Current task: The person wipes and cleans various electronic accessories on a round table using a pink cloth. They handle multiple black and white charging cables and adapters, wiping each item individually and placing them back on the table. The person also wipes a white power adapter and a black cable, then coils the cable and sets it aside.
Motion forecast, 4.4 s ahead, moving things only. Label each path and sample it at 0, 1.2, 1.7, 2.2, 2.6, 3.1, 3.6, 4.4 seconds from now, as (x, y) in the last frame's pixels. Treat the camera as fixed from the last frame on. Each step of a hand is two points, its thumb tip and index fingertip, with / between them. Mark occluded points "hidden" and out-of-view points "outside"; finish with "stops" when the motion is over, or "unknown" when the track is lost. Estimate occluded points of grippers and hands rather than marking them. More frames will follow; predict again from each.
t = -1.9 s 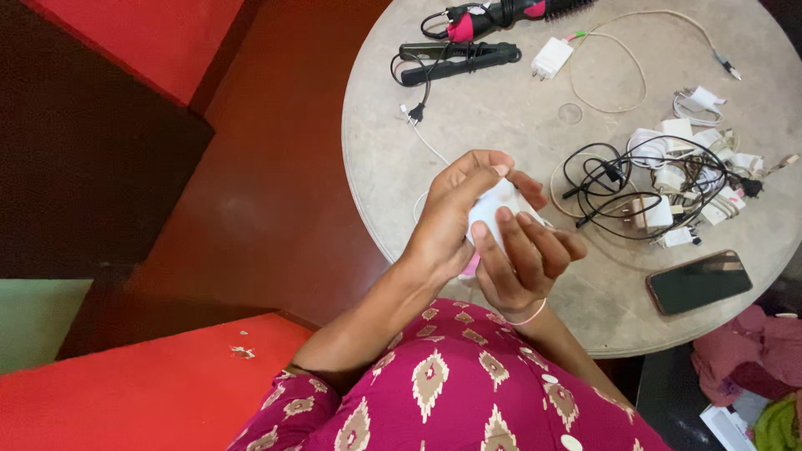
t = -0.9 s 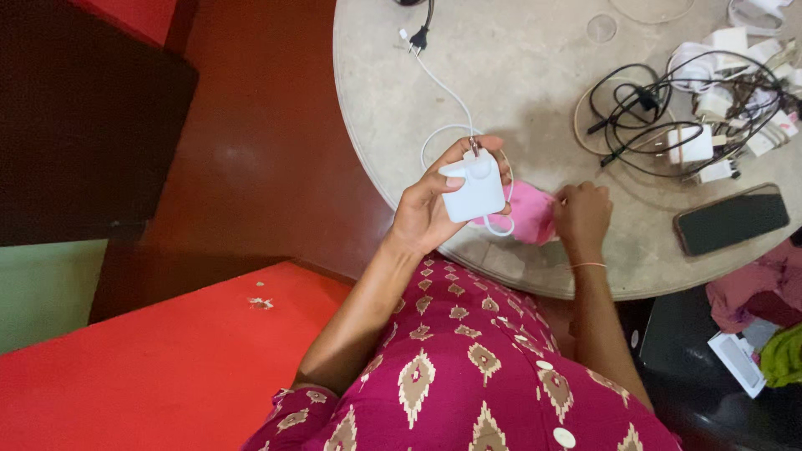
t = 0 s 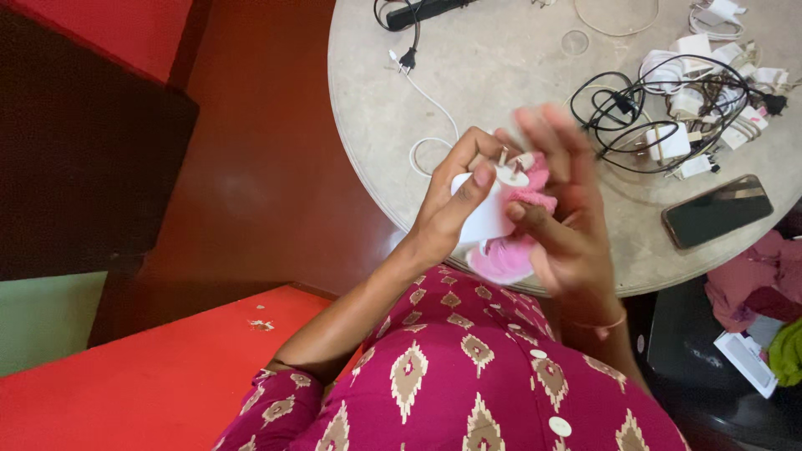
white power adapter: (485, 205) (479, 195) (496, 185) (502, 193) (506, 198) (503, 188) (498, 175) hidden
pink cloth: (516, 232) (544, 206) (522, 157) (483, 176) (529, 181) (491, 157) (565, 178) (504, 148)
white charging cable: (432, 140) (419, 129) (405, 126) (408, 136) (413, 147) (430, 145) (435, 144) (427, 143)
left hand: (484, 168)/(503, 169) (448, 144)/(491, 159) (468, 145)/(500, 158) (480, 155)/(505, 137) (488, 149)/(531, 154) (468, 140)/(496, 131) (468, 143)/(509, 147) (448, 154)/(501, 147)
right hand: (507, 210)/(532, 136) (604, 162)/(596, 155) (498, 186)/(510, 196) (472, 181)/(493, 138) (562, 93)/(537, 106) (492, 171)/(514, 120) (645, 121)/(611, 107) (510, 167)/(512, 146)

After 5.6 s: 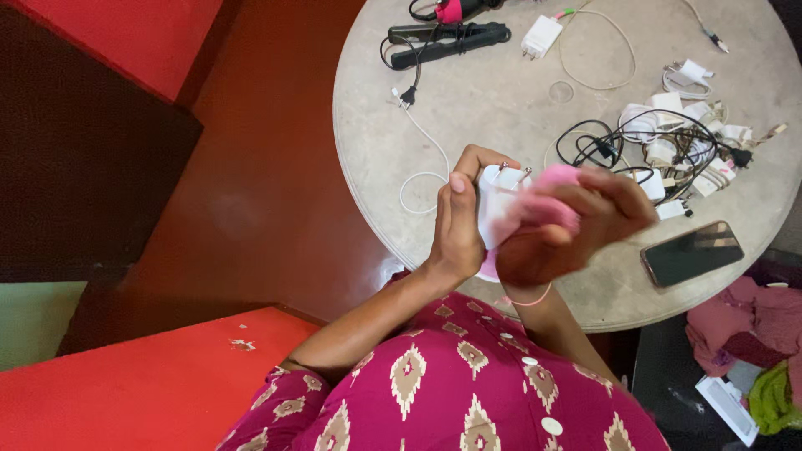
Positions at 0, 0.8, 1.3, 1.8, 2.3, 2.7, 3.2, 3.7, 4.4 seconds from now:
white power adapter: (499, 200) (512, 205) (512, 210) (507, 182) (501, 196) (497, 205) (548, 178) (551, 190) (560, 196)
pink cloth: hidden (559, 231) hidden (476, 258) (461, 243) (476, 258) (520, 256) stops
white charging cable: (426, 174) (434, 171) (432, 175) (422, 175) (421, 161) (428, 171) (445, 164) (461, 159) (496, 157)
left hand: (451, 177)/(510, 170) (477, 196)/(513, 170) (481, 189)/(519, 172) (481, 148)/(506, 154) (530, 159)/(567, 162) (489, 149)/(533, 196) (514, 205)/(518, 203) (521, 218)/(507, 223) (531, 231)/(524, 225)
right hand: (543, 215)/(537, 180) (564, 186)/(574, 175) (548, 229)/(530, 179) (547, 183)/(538, 182) (597, 172)/(540, 140) (531, 157)/(548, 124) (544, 175)/(570, 160) (585, 175)/(600, 166) (594, 177)/(556, 176)

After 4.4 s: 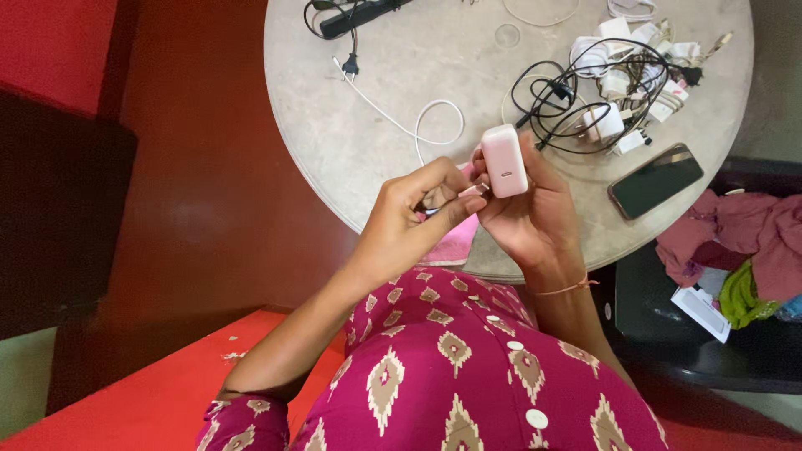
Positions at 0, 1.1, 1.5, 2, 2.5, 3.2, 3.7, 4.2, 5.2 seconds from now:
white power adapter: (504, 160) (504, 158) (508, 158) (514, 159) (510, 150) (554, 187) (530, 245) (531, 273) (683, 218)
white charging cable: (426, 132) (396, 140) (387, 149) (386, 151) (389, 150) (401, 148) (384, 205) (327, 244) (448, 211)
left hand: (475, 205)/(468, 199) (458, 212)/(465, 191) (457, 217)/(468, 194) (457, 218)/(468, 198) (482, 209)/(472, 180) (502, 233)/(491, 228) unknown
right hand: (535, 135)/(497, 140) (510, 149)/(535, 116) (514, 150)/(544, 122) (525, 154)/(552, 133) (524, 138)/(539, 117) (568, 184)/(612, 153) (573, 224)/(570, 206) (578, 233)/(560, 227) (719, 178)/(719, 166)

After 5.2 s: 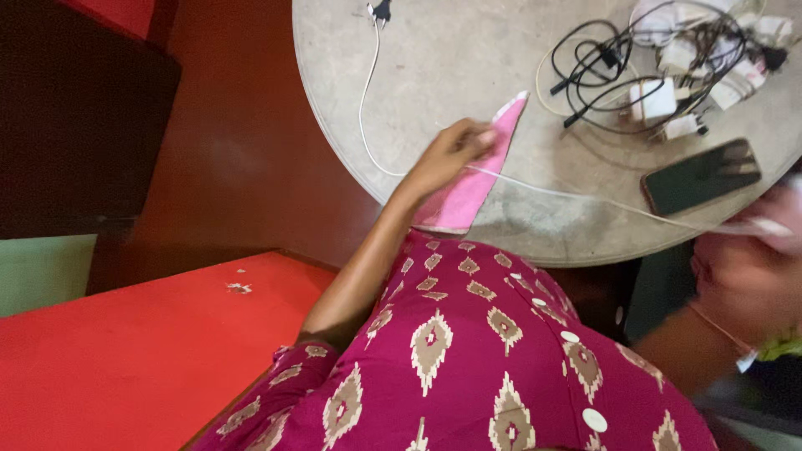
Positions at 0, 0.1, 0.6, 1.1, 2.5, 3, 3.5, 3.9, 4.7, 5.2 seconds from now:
white power adapter: (777, 217) (689, 150) (476, 125) (500, 127) (562, 153) (605, 135) (568, 148) (579, 170) (587, 177) (588, 127)
pink cloth: (474, 182) (474, 182) (474, 182) (588, 103) (778, 159) outside outside hidden hidden (771, 180)
white charging cable: (501, 177) (506, 173) (483, 190) (512, 191) (372, 141) (384, 152) (384, 145) (382, 151) (384, 149) (374, 155)
left hand: (492, 134)/(499, 128) (527, 139)/(539, 128) (468, 134)/(482, 109) (494, 146)/(518, 110) (589, 165)/(597, 81) (590, 142)/(583, 129) (594, 158)/(592, 69) (616, 194)/(617, 114) (612, 209)/(616, 105) (600, 141)/(611, 77)
right hand: outside (716, 143)/(721, 126) (519, 129)/(530, 108) (564, 123)/(571, 112) (659, 128)/(633, 97) (794, 46)/(680, 41) (653, 137)/(654, 78) (743, 116)/(685, 79) (639, 122)/(692, 44) (680, 68)/(646, 68)

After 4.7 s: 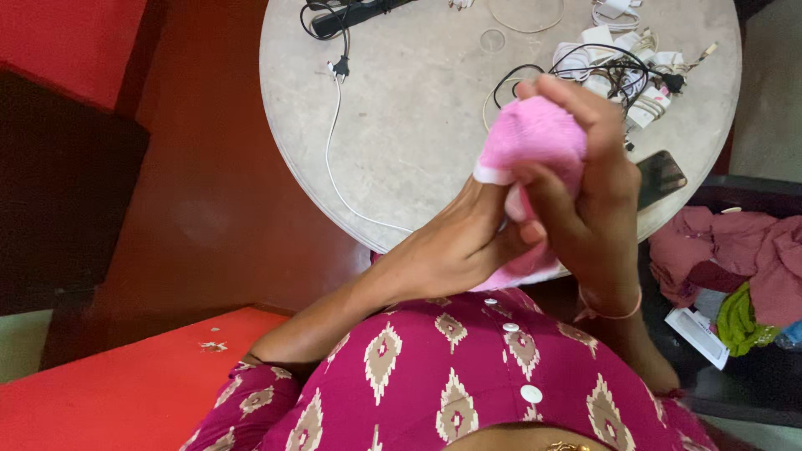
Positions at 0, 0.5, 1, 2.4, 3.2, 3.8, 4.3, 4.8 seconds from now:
white power adapter: (518, 204) (518, 163) (463, 150) (400, 112) (328, 76) (460, 181) (265, 61) hidden
pink cloth: (533, 169) (522, 189) (515, 192) (425, 230) (471, 225) (520, 201) (521, 214) (520, 227)
white charging cable: (343, 199) (340, 205) (331, 197) (329, 194) (427, 152) (415, 219) (439, 103) (254, 180)
left hand: (541, 229)/(530, 144) (528, 174)/(530, 122) (427, 134)/(463, 124) (417, 132)/(389, 88) (302, 90)/(319, 46) (477, 199)/(478, 164) (240, 69)/(272, 29) outside
right hand: (535, 157)/(560, 96) (567, 112)/(547, 114) (653, 101)/(620, 84) (428, 189)/(431, 164) (539, 154)/(503, 155) (582, 154)/(559, 148) (587, 155)/(551, 160) (574, 192)/(562, 196)

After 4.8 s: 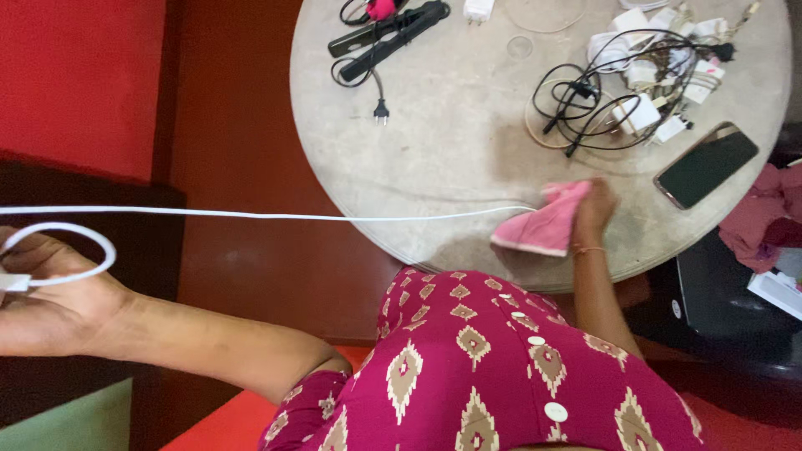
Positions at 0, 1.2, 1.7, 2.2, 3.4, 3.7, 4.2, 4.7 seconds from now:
white power adapter: hidden (486, 193) (445, 160) (377, 119) (530, 182) (481, 126) (461, 109) (464, 129)
pink cloth: (545, 223) (328, 155) stops
white charging cable: (276, 215) (468, 257) (502, 245) (482, 225) (532, 249) (524, 214) (519, 205) (531, 184)
left hand: outside (497, 206)/(503, 159) (462, 172)/(449, 123) (387, 137)/(365, 113) (511, 206)/(519, 157) (480, 164)/(463, 120) (463, 142)/(440, 119) (472, 160)/(447, 126)
right hand: (600, 174)/(587, 181) (545, 182)/(509, 138) (635, 155)/(663, 110) (502, 263)/(485, 223) (552, 155)/(533, 157) (526, 198)/(509, 190) (507, 213)/(494, 191) (539, 185)/(537, 171)

